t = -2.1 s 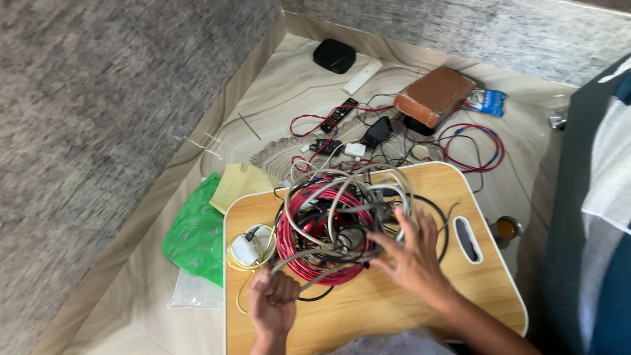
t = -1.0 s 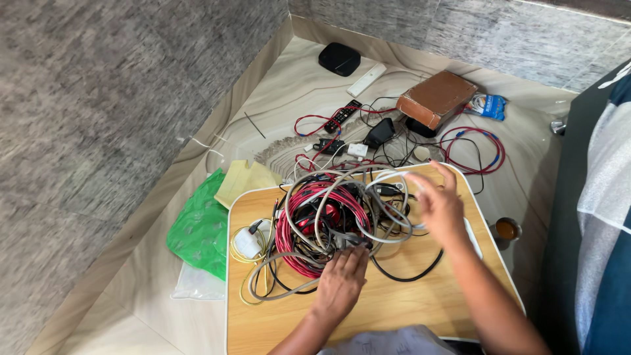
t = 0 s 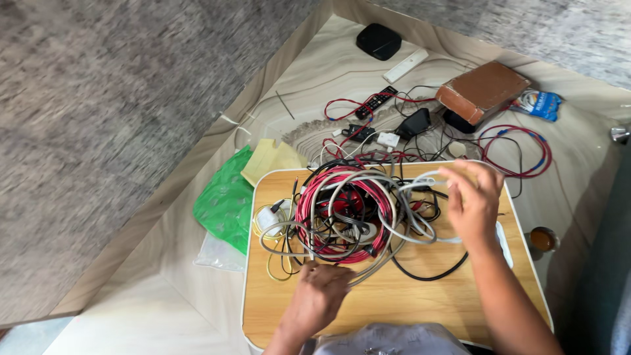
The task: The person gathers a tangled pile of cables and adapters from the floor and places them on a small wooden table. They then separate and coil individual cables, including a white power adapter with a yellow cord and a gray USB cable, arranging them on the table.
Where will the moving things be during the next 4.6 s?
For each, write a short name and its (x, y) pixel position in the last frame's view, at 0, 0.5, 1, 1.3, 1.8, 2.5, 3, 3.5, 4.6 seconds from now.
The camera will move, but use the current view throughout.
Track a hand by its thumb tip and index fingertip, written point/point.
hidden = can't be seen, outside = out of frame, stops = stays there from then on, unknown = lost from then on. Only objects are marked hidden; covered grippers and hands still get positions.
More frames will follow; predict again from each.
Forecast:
thick beige-gray power cord with plug: (350, 235) (360, 233) (368, 223) (377, 225) (380, 228) (352, 191) (329, 267) (359, 216) (375, 224)
light gray looped cable: (422, 207) (437, 234) (437, 234) (437, 234) (437, 234) (437, 234) (397, 240) (421, 234) (421, 234)
black AV cable with colored plugs: (335, 229) (338, 222) (310, 224) (334, 246) (340, 242) (338, 228) (338, 228) (338, 228) (342, 217)
left hand: (345, 291)/(351, 278) (312, 238)/(323, 225) (289, 231)/(277, 212) (311, 258)/(312, 246) (312, 246)/(317, 240) (301, 221)/(307, 225) (261, 251)/(274, 270) (266, 259)/(276, 250) (336, 234)/(335, 221)
right hand: (455, 187)/(445, 174) (371, 246)/(366, 217) (379, 230)/(380, 208) (389, 227)/(387, 209) (396, 230)/(396, 219) (546, 213)/(531, 213) (400, 242)/(401, 230) (411, 219)/(404, 211) (411, 233)/(406, 223)

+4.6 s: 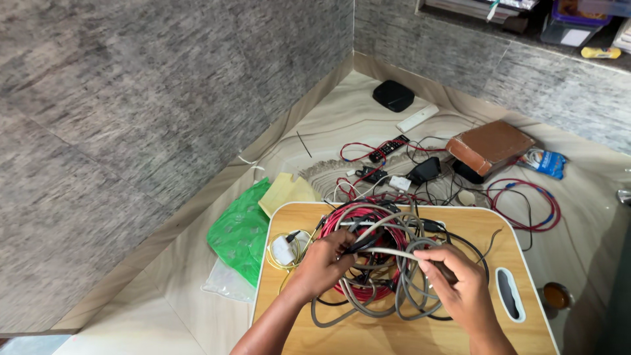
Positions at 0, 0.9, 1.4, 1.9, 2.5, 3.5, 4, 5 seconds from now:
thick beige-gray power cord with plug: (389, 252) (390, 251) (380, 262) (374, 276) (386, 279) (326, 239) (329, 225) (355, 225)
black AV cable with colored plugs: (363, 240) (372, 263) (371, 239) (371, 239) (371, 239) (361, 235) (370, 235) (403, 195)
left hand: (352, 260)/(351, 247) (366, 280)/(377, 250) (373, 278)/(362, 255) (330, 233)/(340, 234) (292, 281)/(311, 287) (297, 257)/(321, 258) (283, 271)/(307, 276) (299, 267)/(304, 260)
right hand: (423, 263)/(419, 253) (400, 292)/(383, 249) (395, 290)/(395, 269) (416, 293)/(405, 285) (462, 280)/(464, 299) (350, 264)/(356, 254) (364, 244)/(370, 240) (414, 196)/(413, 186)

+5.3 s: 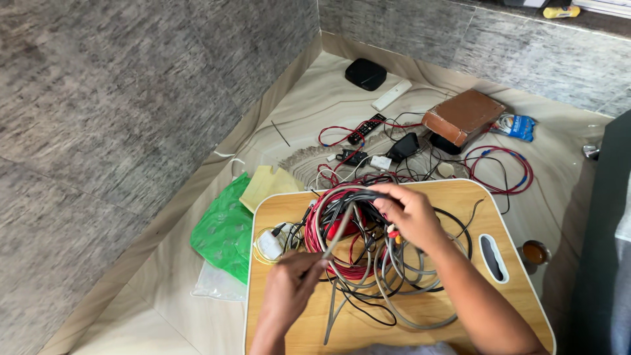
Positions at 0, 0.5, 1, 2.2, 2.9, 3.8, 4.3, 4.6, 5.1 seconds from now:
thick beige-gray power cord with plug: (340, 229) (362, 243) (357, 225) (343, 237) (356, 238) (395, 190) (429, 222) (394, 193) (407, 200)
black AV cable with colored plugs: (367, 197) (365, 210) (349, 236) (333, 241) (323, 243) (324, 242) (333, 247) (353, 240) (368, 203)
left hand: (324, 263)/(325, 256) (352, 266)/(351, 257) (357, 267)/(361, 250) (350, 264)/(348, 267) (324, 254)/(327, 258) (326, 269)/(322, 261) (322, 265)/(319, 252) (330, 249)/(337, 227) (354, 227)/(356, 200)
right hand: (378, 205)/(371, 191) (376, 239)/(368, 207) (362, 269)/(352, 244) (358, 268)/(349, 242) (364, 264)/(361, 255) (475, 207)/(442, 197) (613, 214)/(589, 227) (467, 213)/(451, 204) (443, 206)/(431, 196)

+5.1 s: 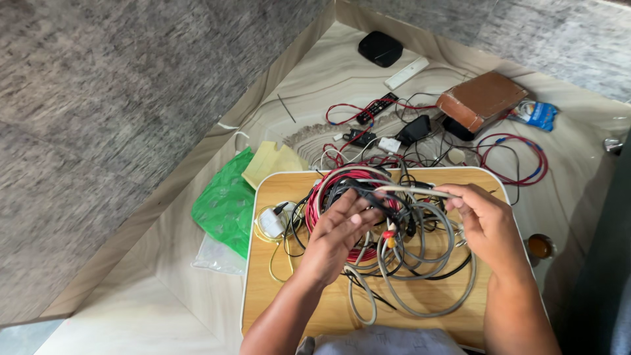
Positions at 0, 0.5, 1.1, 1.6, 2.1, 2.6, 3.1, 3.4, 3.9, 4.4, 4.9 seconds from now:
thick beige-gray power cord with plug: (414, 191) (383, 238) (382, 219) (355, 198) (326, 182) (349, 140) (359, 167) (360, 185) (340, 187) (437, 104) (373, 119)
black AV cable with colored plugs: (373, 199) (390, 206) (405, 190) (430, 158) (428, 167) (376, 223) stops
left hand: (356, 218)/(359, 188) (374, 208)/(374, 174) (373, 255)/(373, 224) (306, 204)/(310, 212) (273, 210)/(291, 208) (287, 168)/(318, 163) (298, 95)/(316, 71) (296, 82)/(303, 56) (280, 104)/(310, 82) (389, 124)/(413, 112) (313, 134)/(343, 124)
right hand: (453, 200)/(441, 188) (394, 206)/(378, 194) (426, 184)/(400, 197) (459, 164)/(449, 164) (449, 176)/(456, 156) (406, 241)/(404, 220) (383, 265)/(373, 255) (418, 235)/(407, 217) (415, 223)/(412, 214) (396, 239)/(395, 194) (364, 266)/(361, 254)

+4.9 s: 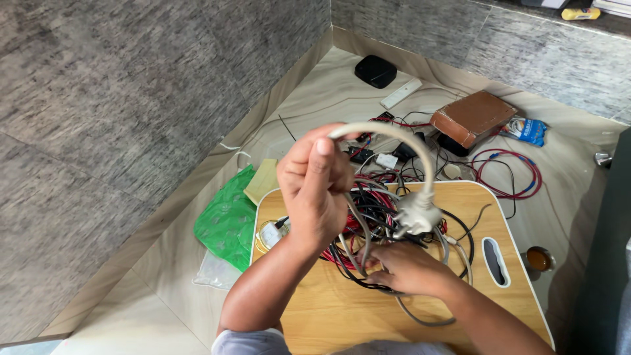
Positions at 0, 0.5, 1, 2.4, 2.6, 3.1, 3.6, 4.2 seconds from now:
thick beige-gray power cord with plug: (375, 130) (333, 195) (351, 208) (399, 169) (392, 167) (364, 204) (376, 193) (369, 221)
left hand: (320, 144)/(348, 135) (261, 154)/(282, 137) (320, 164)/(324, 149) (353, 256)/(355, 250) (340, 250)/(347, 241) (350, 251)/(351, 253) (346, 254)/(361, 244) (354, 272)/(349, 253)
right hand: (366, 274)/(363, 262) (403, 256)/(401, 249) (438, 204)/(423, 192) (487, 239)/(454, 237) (489, 239)/(462, 233) (400, 238)/(393, 237) (376, 250)/(381, 241) (353, 279)/(360, 217)

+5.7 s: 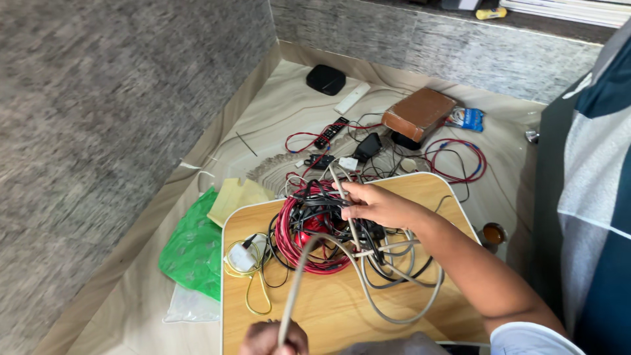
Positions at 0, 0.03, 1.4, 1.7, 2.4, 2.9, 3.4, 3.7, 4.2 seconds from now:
thick beige-gray power cord with plug: (345, 251) (346, 251) (328, 251) (330, 256) (363, 245) (315, 256) (279, 264) (280, 259) (269, 266)
black AV cable with colored plugs: (330, 205) (332, 205) (308, 227) stops
left hand: (296, 347)/(299, 347) (292, 341)/(297, 342) outside/(214, 352) (309, 311)/(306, 300) (291, 295)/(293, 296) (343, 311)/(326, 275) (274, 336)/(290, 324) (239, 350)/(260, 340) (221, 351)/(243, 346)
right hand: (342, 214)/(330, 191) (343, 216)/(333, 194) (406, 222)/(382, 203) (375, 234)/(349, 201) (423, 238)/(397, 251) (331, 298)/(322, 288) (330, 281)/(315, 249) (330, 260)/(326, 248) (331, 241)/(325, 236)

